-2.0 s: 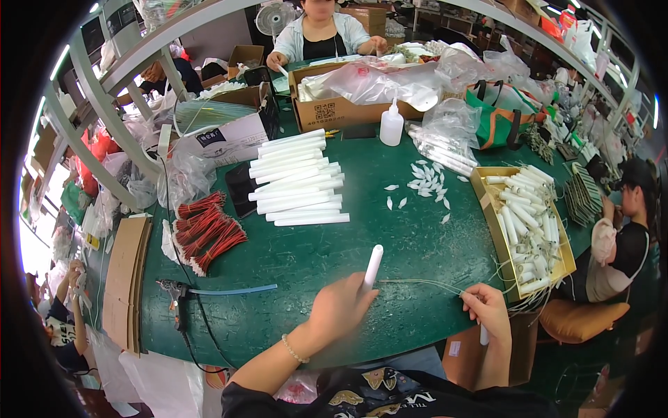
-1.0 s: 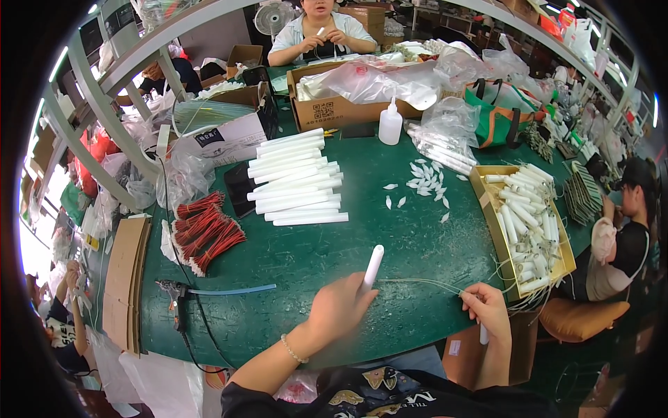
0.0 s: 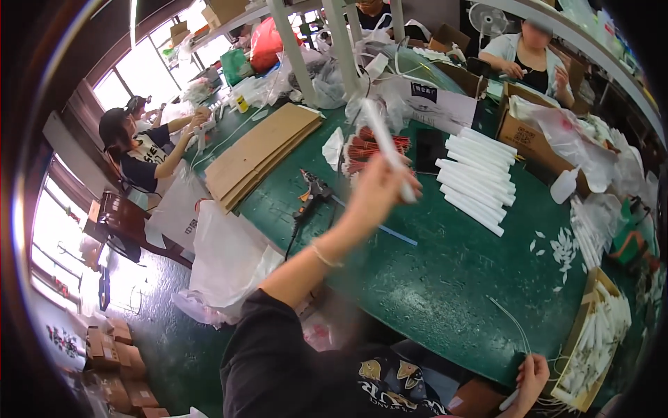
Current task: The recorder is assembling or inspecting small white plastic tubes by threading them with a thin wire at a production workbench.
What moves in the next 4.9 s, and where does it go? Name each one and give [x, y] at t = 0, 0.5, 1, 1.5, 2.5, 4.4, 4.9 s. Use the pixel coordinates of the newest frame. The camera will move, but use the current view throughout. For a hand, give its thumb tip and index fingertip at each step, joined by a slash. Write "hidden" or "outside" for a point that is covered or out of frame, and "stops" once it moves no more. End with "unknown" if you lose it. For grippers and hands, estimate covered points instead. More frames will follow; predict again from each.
long white tapered tube: [388, 149] [194, 122] [248, 117] [482, 312] [466, 286] hidden [478, 273]
short white tube with wires: [511, 398] [513, 397] [514, 396] [512, 397] [510, 396] hidden [521, 388]
left hand: [404, 170]/[404, 163] [200, 112]/[205, 114] [245, 109]/[253, 111] [461, 323]/[463, 308] [449, 313]/[453, 300] unknown

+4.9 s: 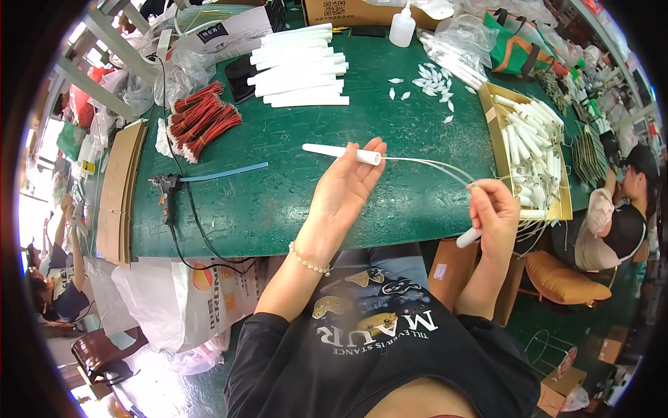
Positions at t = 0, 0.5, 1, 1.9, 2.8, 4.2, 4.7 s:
long white tapered tube: [342, 153] [355, 155] [349, 156] [352, 158] hidden [370, 146] [376, 144]
short white tube with wires: [475, 234] [440, 227] [433, 228] [427, 235] [282, 158] [298, 137] [298, 137]
short white tube with wires: hidden hidden hidden hidden hidden [602, 134] [492, 149]
left hand: [349, 143]/[358, 147] [383, 161]/[385, 154] [374, 165]/[372, 147] [380, 182]/[379, 162] [282, 23]/[316, 13] [431, 159]/[433, 154] [459, 162]/[465, 125]
right hand: [476, 186]/[472, 185] [416, 183]/[414, 183] [420, 181]/[411, 166] [398, 203]/[389, 178] [366, 191]/[360, 172] [598, 129]/[595, 126] [492, 156]/[497, 143]

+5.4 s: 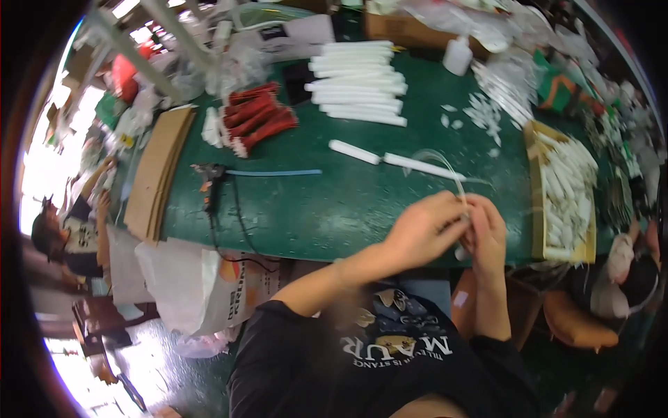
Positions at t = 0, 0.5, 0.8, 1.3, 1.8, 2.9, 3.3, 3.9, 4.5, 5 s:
long white tapered tube: [366, 117] [366, 117] [366, 117] [368, 119] [402, 111] [414, 171] [411, 170] [408, 169] [384, 203] [386, 206]
short white tube with wires: [463, 246] [479, 252] [490, 254] [505, 256] [521, 228] [535, 249] [532, 252] hidden hidden hidden
left hand: [465, 224]/[470, 215] [390, 146]/[400, 148] [376, 143]/[393, 142] [393, 133]/[395, 120] [419, 121]/[421, 113] [423, 172]/[426, 161] unknown
right hand: [479, 203]/[464, 196] [472, 216]/[464, 215] [491, 214]/[486, 210] [505, 213]/[503, 210] [531, 188]/[528, 180] [565, 218]/[559, 203] [562, 219]/[556, 204] [504, 185]/[498, 181] [449, 205]/[449, 197] [450, 214]/[450, 201]

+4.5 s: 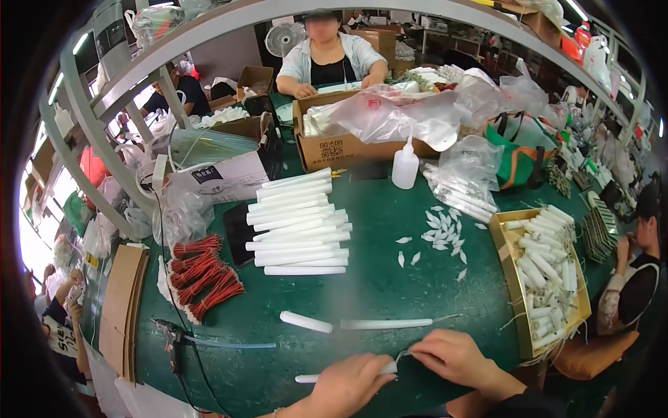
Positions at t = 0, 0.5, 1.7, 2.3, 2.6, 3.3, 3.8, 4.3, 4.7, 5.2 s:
long white tapered tube: [347, 374] [350, 376] [347, 381] [351, 374] [355, 386] [357, 397] [363, 398] [367, 400] [372, 402] [368, 357]
left hand: [389, 375]/[386, 357] [394, 379]/[392, 360] [393, 379]/[390, 362] [391, 369]/[389, 352] [390, 380]/[389, 362] [401, 389]/[398, 375] [406, 394]/[405, 379] [412, 398]/[410, 384] [419, 400]/[416, 377] [303, 349]/[330, 331]
right hand: [419, 355]/[417, 348] [421, 362]/[418, 353] [418, 365]/[415, 358] [421, 357]/[418, 354] [428, 375]/[424, 374] [442, 385]/[435, 383] [440, 390]/[435, 389] [436, 390]/[432, 375] [431, 391]/[424, 371] [446, 345]/[425, 338]

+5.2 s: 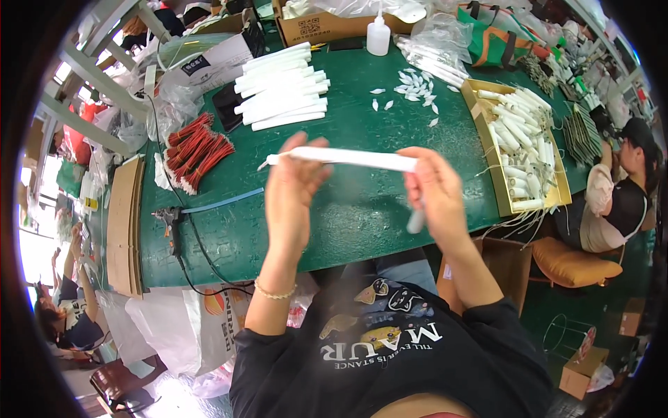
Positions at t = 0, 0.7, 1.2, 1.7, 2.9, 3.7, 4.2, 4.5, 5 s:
long white tapered tube: [344, 158] [386, 169] [389, 155] stops
short white tube with wires: [417, 216] [322, 166] stops
long white tapered tube: [288, 120] [288, 120] [288, 120] [288, 120] [288, 120] [325, 128] [319, 159] stops
short white tube with wires: hidden [516, 130] [589, 97] [470, 161] [466, 191] [486, 204] [493, 227] stops
left hand: [286, 156]/[310, 146] [440, 174]/[447, 165] [359, 172]/[374, 153] [397, 163]/[407, 157] [335, 157]/[333, 160] [311, 105]/[294, 87] [285, 148]/[285, 141] stops
right hand: [419, 159]/[400, 157] [518, 127]/[520, 126] [578, 109]/[575, 105] [446, 162]/[445, 140] [449, 178]/[450, 173] [482, 160]/[483, 154] [498, 189]/[500, 180] [500, 188]/[502, 180] [502, 182]/[504, 174]

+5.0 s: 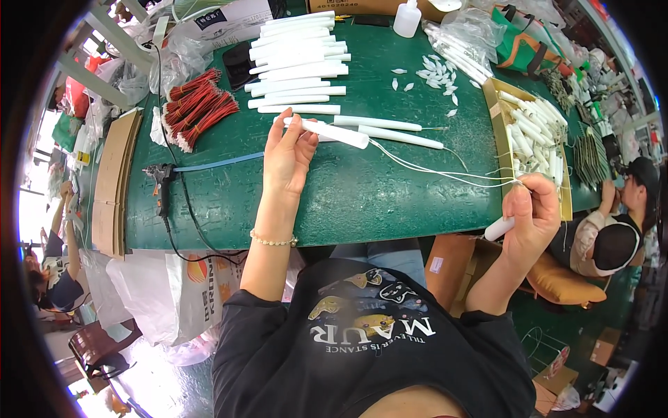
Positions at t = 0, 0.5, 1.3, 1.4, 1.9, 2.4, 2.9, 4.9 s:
long white tapered tube: [327, 131] [331, 127] [329, 143] [323, 140] [317, 140] [319, 145] [320, 145] [303, 125]
short white tube with wires: [503, 225] [461, 206] [411, 231] [409, 234] [405, 242] [404, 242] [395, 232] [388, 200]
left hand: [293, 116]/[293, 108] [298, 115]/[295, 107] [273, 111]/[290, 93] [263, 108]/[285, 94] [246, 110]/[276, 95] [252, 109]/[272, 90] [243, 95]/[253, 84] [231, 77]/[238, 66]
right hand: [518, 185]/[520, 177] [472, 152]/[470, 152] [389, 187]/[390, 190] [384, 190]/[386, 196] [377, 195]/[379, 203] [380, 194]/[381, 200] [383, 181]/[379, 183] [365, 189]/[372, 163]

